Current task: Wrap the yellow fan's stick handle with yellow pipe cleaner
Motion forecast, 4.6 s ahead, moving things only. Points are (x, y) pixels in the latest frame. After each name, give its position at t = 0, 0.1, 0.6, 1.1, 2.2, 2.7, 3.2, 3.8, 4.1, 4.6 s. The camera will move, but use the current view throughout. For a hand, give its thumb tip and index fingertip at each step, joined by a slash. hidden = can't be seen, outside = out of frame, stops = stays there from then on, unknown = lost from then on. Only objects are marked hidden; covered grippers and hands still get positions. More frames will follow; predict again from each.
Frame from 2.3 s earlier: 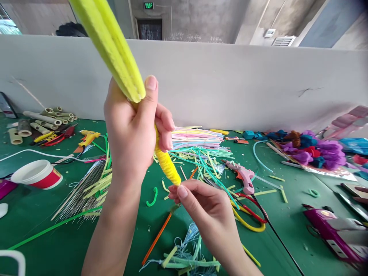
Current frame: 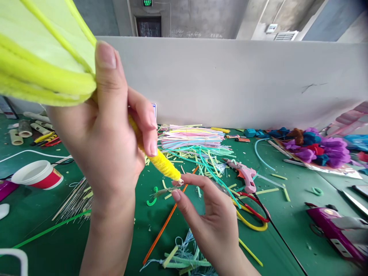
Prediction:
yellow pipe-cleaner fan with tassel: (55, 57) (56, 60) (59, 63) (61, 64) hidden (62, 60) (71, 60) (80, 55) (92, 47) (123, 43)
left hand: (119, 40)/(132, 105) (113, 47)/(136, 109) (108, 47)/(141, 114) (116, 46)/(147, 126) (107, 44)/(139, 112) (115, 44)/(144, 116) (136, 42)/(153, 75) (142, 58)/(153, 122) (156, 65)/(164, 125) (173, 81)/(188, 101)
right hand: (176, 191)/(178, 181) (179, 188)/(180, 185) (187, 189)/(185, 188) (186, 187)/(184, 187) (208, 172)/(202, 197) (185, 189)/(181, 189) (184, 192)/(182, 194) (207, 171)/(199, 192) (192, 181)/(183, 180) (190, 183)/(188, 190)

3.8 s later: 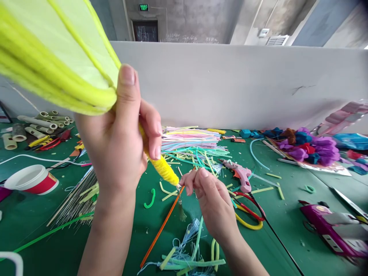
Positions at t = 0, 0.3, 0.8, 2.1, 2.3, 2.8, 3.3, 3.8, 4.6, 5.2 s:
yellow pipe-cleaner fan with tassel: (75, 65) (86, 57) (116, 52) (119, 46) (89, 57) (139, 86) (147, 101) (176, 90) (176, 88) (175, 87)
pink hot glue gun: (241, 174) (241, 174) (241, 174) (241, 174) (241, 174) (245, 173) (272, 155) (255, 160) (242, 167) (238, 167)
left hand: (134, 68)/(145, 127) (148, 73)/(156, 129) (165, 87)/(179, 106) (170, 85)/(172, 104) (148, 85)/(152, 102) (170, 101)/(188, 108) (183, 117)/(190, 112) (193, 124)/(190, 125) (188, 118)/(197, 116) (188, 119)/(196, 117)
right hand: (201, 172)/(194, 192) (186, 182)/(178, 181) (184, 184)/(184, 191) (193, 173)/(180, 183) (241, 157)/(241, 166) (240, 174)/(246, 181) (258, 162)/(273, 162) (245, 168)/(257, 168) (234, 178)/(247, 174) (231, 178)/(246, 175)

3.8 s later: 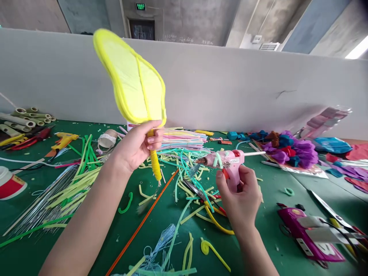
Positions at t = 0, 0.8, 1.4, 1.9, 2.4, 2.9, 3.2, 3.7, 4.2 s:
pink hot glue gun: (227, 163) (214, 170) (210, 170) stops
left hand: (163, 124)/(158, 125) (156, 119)/(164, 116) (157, 119)/(164, 117) (158, 117)/(162, 117) (156, 114)/(161, 118) (155, 113)/(161, 117) (156, 114)/(161, 118) stops
right hand: (218, 171)/(230, 171) (205, 182)/(219, 177) (203, 182)/(218, 178) (204, 180)/(217, 178) (204, 181)/(217, 179) stops

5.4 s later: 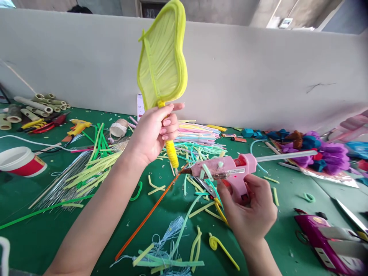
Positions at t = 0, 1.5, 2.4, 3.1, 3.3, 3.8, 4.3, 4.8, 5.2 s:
yellow pipe-cleaner fan with tassel: (161, 65) (157, 60) (130, 40) (168, 53) stops
pink hot glue gun: (227, 169) (228, 167) (259, 163) (242, 171) (237, 170) stops
left hand: (175, 107)/(184, 107) (172, 102)/(184, 92) (179, 99)/(178, 95) (185, 110)/(163, 81) (183, 110)/(159, 80) stops
right hand: (220, 180)/(236, 181) (219, 181)/(235, 178) (235, 171)/(261, 179) (226, 181)/(248, 186) (225, 181)/(244, 186) stops

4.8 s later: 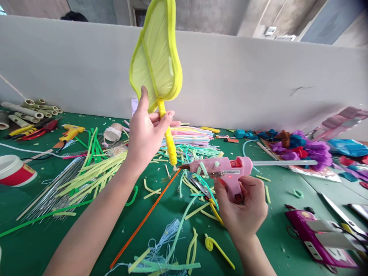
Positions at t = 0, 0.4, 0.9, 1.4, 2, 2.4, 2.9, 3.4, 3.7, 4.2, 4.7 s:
yellow pipe-cleaner fan with tassel: (156, 61) (157, 62) (155, 58) (160, 83) (138, 49) (131, 40) (135, 51) (123, 49) (127, 45) (113, 32) (146, 28)
pink hot glue gun: (223, 169) (222, 170) (227, 166) (252, 156) (241, 172) (235, 170) (236, 170) (245, 175) stops
left hand: (173, 114)/(147, 85) (174, 115)/(149, 87) (174, 111)/(160, 89) (163, 108)/(159, 107) (156, 102)/(145, 107) (152, 97)/(141, 104) (151, 99)/(142, 106) (145, 95)/(135, 100) (149, 95)/(139, 101) (143, 85)/(136, 96) (163, 93)/(166, 103)
right hand: (217, 180)/(233, 182) (216, 182)/(232, 184) (218, 178)/(236, 181) (242, 165)/(250, 170) (240, 172)/(250, 175) (232, 167)/(233, 166) (239, 168)/(235, 164) (179, 183)/(174, 176) (174, 183)/(168, 173) (147, 156)/(146, 159) (153, 152)/(155, 157)

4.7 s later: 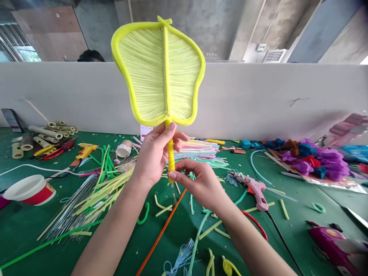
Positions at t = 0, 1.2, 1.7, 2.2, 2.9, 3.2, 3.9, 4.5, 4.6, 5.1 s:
yellow pipe-cleaner fan with tassel: (164, 81) (190, 90) (164, 86) (154, 95) (175, 95) (185, 95) (193, 93) (174, 97) (167, 95) (164, 97)
left hand: (176, 123)/(179, 131) (193, 136)/(194, 132) (170, 128)/(170, 125) (165, 129)/(166, 125) (183, 132)/(185, 129) (187, 135)/(190, 131) (195, 138)/(199, 146) (178, 133)/(180, 138) (177, 133)/(178, 138) (166, 125)/(172, 135)
right hand: (168, 172)/(170, 175) (179, 163)/(176, 164) unknown

